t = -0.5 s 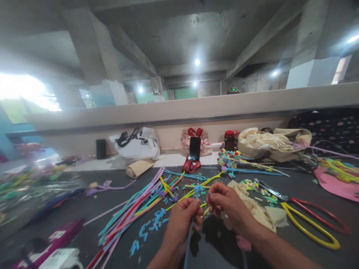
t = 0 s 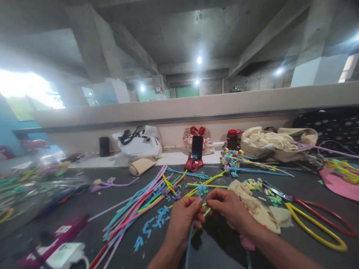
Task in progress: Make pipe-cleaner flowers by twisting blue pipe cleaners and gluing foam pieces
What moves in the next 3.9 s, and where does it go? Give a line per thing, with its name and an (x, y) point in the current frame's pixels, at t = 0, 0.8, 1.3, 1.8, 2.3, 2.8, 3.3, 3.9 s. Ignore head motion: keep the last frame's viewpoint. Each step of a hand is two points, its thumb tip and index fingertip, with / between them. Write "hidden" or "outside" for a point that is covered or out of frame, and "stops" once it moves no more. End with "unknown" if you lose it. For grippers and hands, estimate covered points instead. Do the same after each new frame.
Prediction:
blue pipe-cleaner flower: (193, 221) (194, 225) (195, 223) (199, 228) (219, 222) (219, 220) (219, 218) (215, 218)
pink hot glue gun: (247, 241) (247, 241) (247, 241) (251, 231) (268, 224) (296, 189) (295, 182) (276, 206)
cream wiping cloth: (258, 209) (258, 209) (258, 209) (258, 209) (248, 210) (256, 209) (255, 217) (255, 217)
left hand: (205, 199)/(202, 205) (207, 203)/(204, 211) (206, 202)/(203, 210) (211, 206)/(208, 216) (233, 199)/(229, 205) (229, 200)/(227, 205) (228, 198)/(226, 205) (226, 202)/(227, 211)
right hand: (208, 204)/(207, 206) (206, 205)/(207, 208) (232, 205)/(230, 211) (266, 244)/(256, 231) (275, 234)/(271, 233) (295, 188)/(279, 196) (291, 179)/(274, 181) (270, 215)/(264, 230)

